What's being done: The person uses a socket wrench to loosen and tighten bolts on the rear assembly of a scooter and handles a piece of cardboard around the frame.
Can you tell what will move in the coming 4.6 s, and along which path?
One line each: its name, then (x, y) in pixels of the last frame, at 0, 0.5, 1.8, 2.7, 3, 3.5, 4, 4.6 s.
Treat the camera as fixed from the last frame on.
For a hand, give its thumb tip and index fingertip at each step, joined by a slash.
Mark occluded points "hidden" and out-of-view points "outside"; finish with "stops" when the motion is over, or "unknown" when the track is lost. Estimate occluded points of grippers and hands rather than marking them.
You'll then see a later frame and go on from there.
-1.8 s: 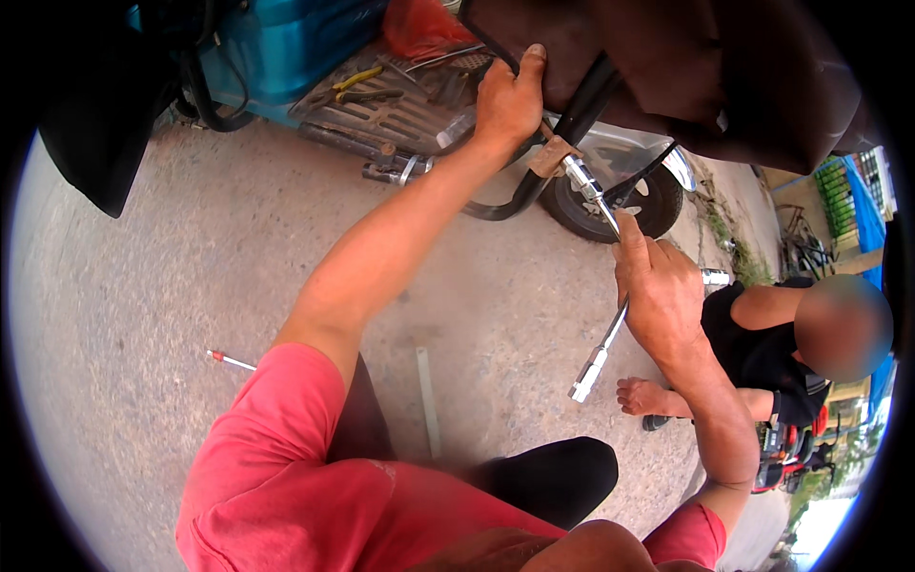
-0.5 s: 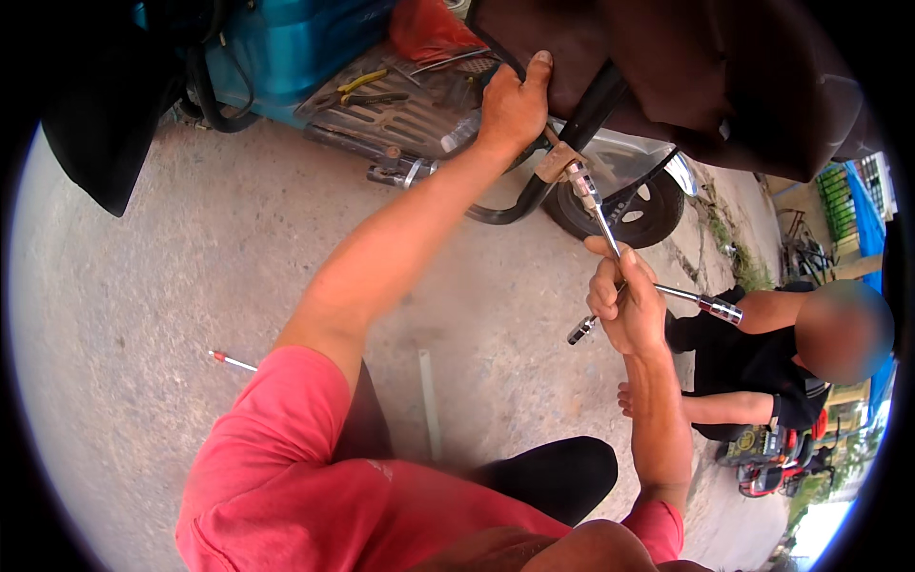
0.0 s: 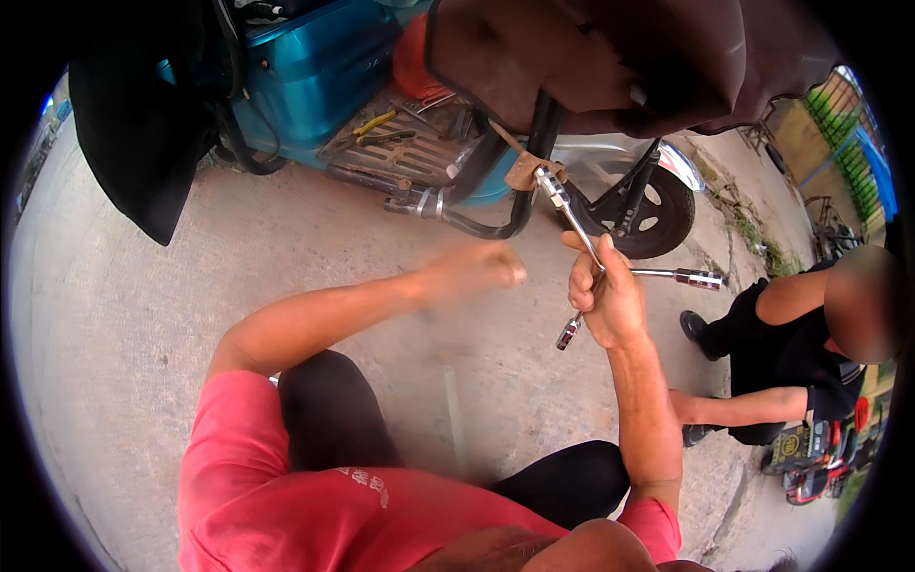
Y-shaped chrome socket wrench: (603, 269) (586, 263) (605, 249) (607, 248) (547, 277) (467, 339) (488, 353) (488, 353)
left hand: (520, 272)/(516, 263) (556, 362)/(545, 374) (686, 246)/(670, 241) (680, 259)/(687, 270) (538, 310)/(505, 327) (452, 334)/(437, 321) (525, 140)/(502, 138) (502, 151)/(491, 132)
right hand: (606, 233)/(565, 239) (609, 230)/(574, 227) (581, 356)/(554, 327) (597, 319)/(569, 315) (748, 291)/(734, 277) (565, 168)/(546, 176) (553, 148)/(519, 157) (556, 143)/(533, 155)

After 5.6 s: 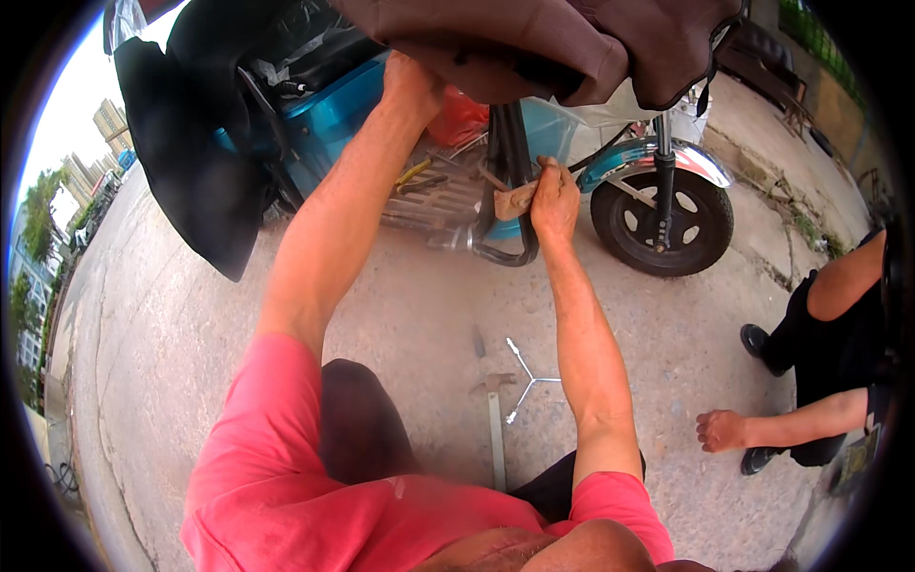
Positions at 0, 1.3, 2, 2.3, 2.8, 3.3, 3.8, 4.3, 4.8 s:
claw hammer with pale handle: (496, 429) (496, 429) (496, 429) (496, 429) (496, 429) (495, 430) (486, 391) (439, 263) (444, 258)
brown fabric scooter cover: (550, 40) (546, 98) stops
left hand: (454, 62)/(454, 44) (480, 148)/(484, 142) (468, 134)/(494, 142) (476, 126)/(499, 138) (462, 250)/(474, 257) (506, 418)/(491, 419) (496, 369)/(488, 370) (464, 231)/(457, 235) (469, 225)/(461, 227)
right hand: (549, 160)/(541, 163) (548, 163)/(539, 164) (557, 167)/(543, 171) (562, 166)/(549, 170) stops

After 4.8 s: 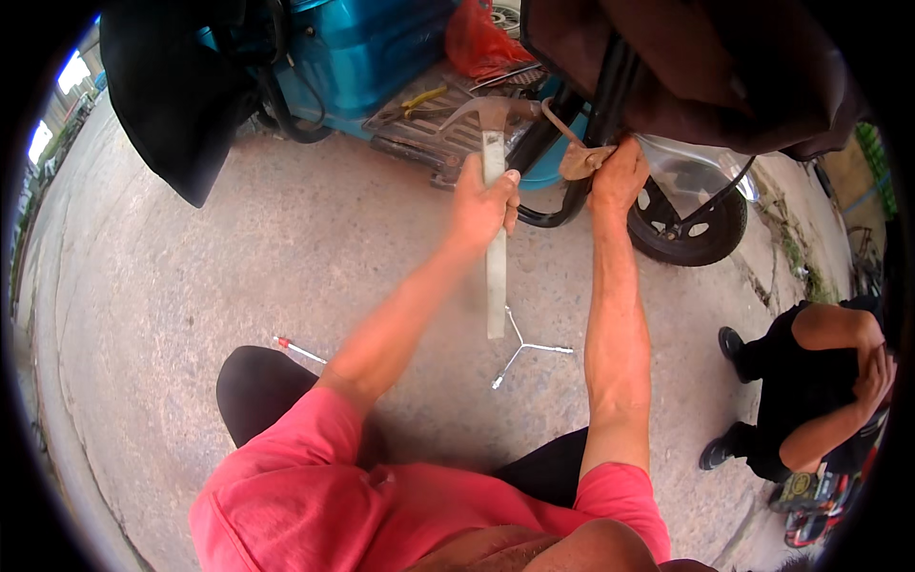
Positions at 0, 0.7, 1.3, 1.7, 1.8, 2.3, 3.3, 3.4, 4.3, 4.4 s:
Y-shaped chrome socket wrench: (522, 345) (522, 345) (522, 345) (523, 343) (521, 344) (586, 293) (694, 251) (694, 250) (687, 241) (690, 239)
claw hammer with pale handle: (495, 212) (495, 325) (466, 376) stops
left hand: (511, 172)/(498, 172) (500, 293)/(495, 294) (475, 350)/(459, 340) (500, 381)/(493, 366) (498, 379)/(492, 365) (551, 290)/(535, 294) (636, 274)/(624, 275) (635, 273)/(623, 274) (701, 282)/(710, 266) (708, 293)/(714, 281)
right hand: (627, 135)/(607, 136) (625, 136)/(604, 141) (620, 128)/(603, 127) (624, 129)/(600, 132) (626, 129)/(599, 130) (593, 299)/(600, 283) (688, 224)/(680, 215) (687, 224)/(680, 215) (680, 218)/(678, 205) (686, 212)/(679, 206)

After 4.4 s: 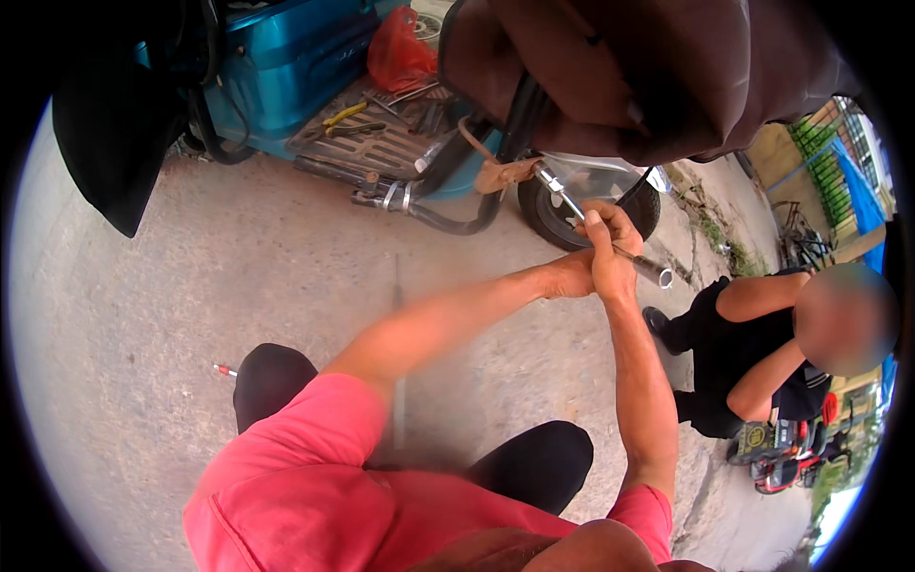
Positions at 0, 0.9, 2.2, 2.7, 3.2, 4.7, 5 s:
left hand: (622, 279)/(627, 268) (601, 315)/(589, 283) (566, 236)/(565, 248) (634, 257)/(639, 254) (591, 339)/(592, 292) (633, 247)/(641, 239) (603, 263)/(605, 262)
right hand: (594, 211)/(588, 206) (642, 241)/(634, 248) (573, 301)/(588, 275) (594, 280)/(613, 254) (652, 225)/(640, 231) (585, 308)/(600, 288) (655, 231)/(654, 235)

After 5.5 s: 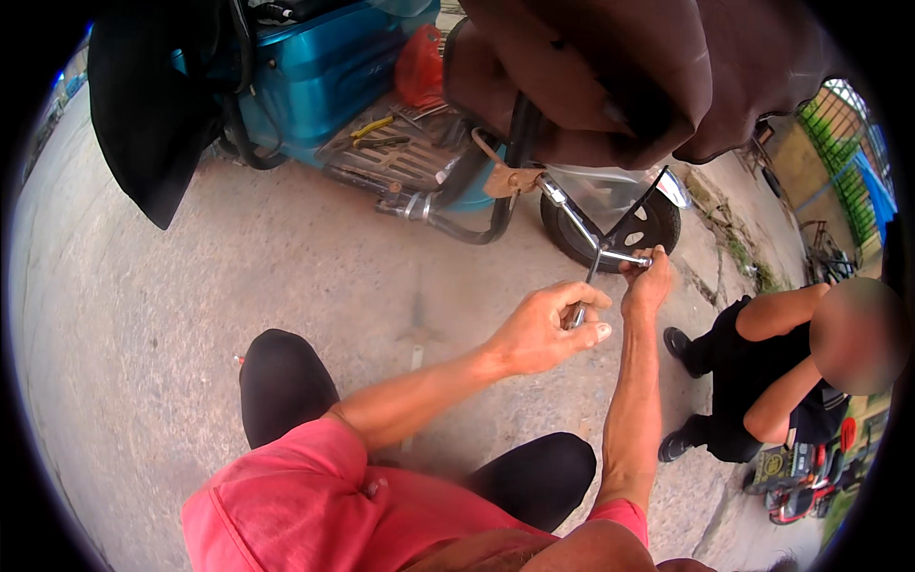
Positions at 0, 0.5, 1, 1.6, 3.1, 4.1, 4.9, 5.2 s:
Y-shaped chrome socket wrench: (599, 250) (602, 250) (600, 247) (605, 245) (607, 252) (593, 242) (627, 249) (588, 236)
left hand: (598, 334)/(603, 297) (680, 249)/(660, 234) (652, 255)/(637, 250) (647, 249)/(654, 233) (648, 267)/(629, 304) (500, 142)/(485, 135) (475, 126)/(483, 131) (480, 127)/(484, 127)
right hand: (657, 249)/(640, 254) (574, 316)/(546, 338) (567, 324)/(596, 305) (576, 308)/(587, 299) (620, 272)/(608, 276) (584, 229)/(583, 220) (619, 225)/(609, 208) (575, 215)/(568, 195)

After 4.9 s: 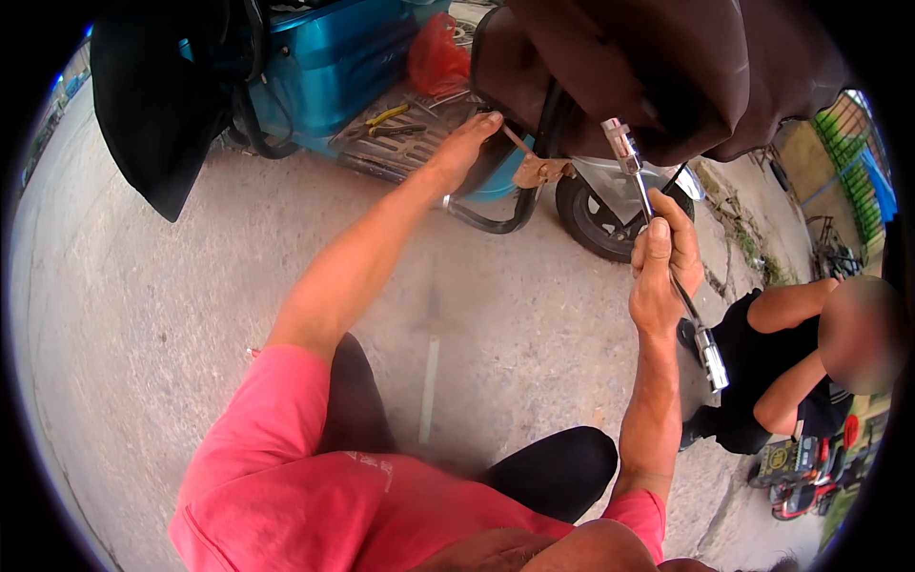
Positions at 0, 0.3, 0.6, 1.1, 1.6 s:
Y-shaped chrome socket wrench: (655, 243) (618, 229) (586, 234) (615, 227) (626, 230)
right hand: (648, 220)/(638, 202) (606, 208)/(598, 188) (582, 213)/(575, 196) (607, 201)/(596, 187) (620, 198)/(604, 186)

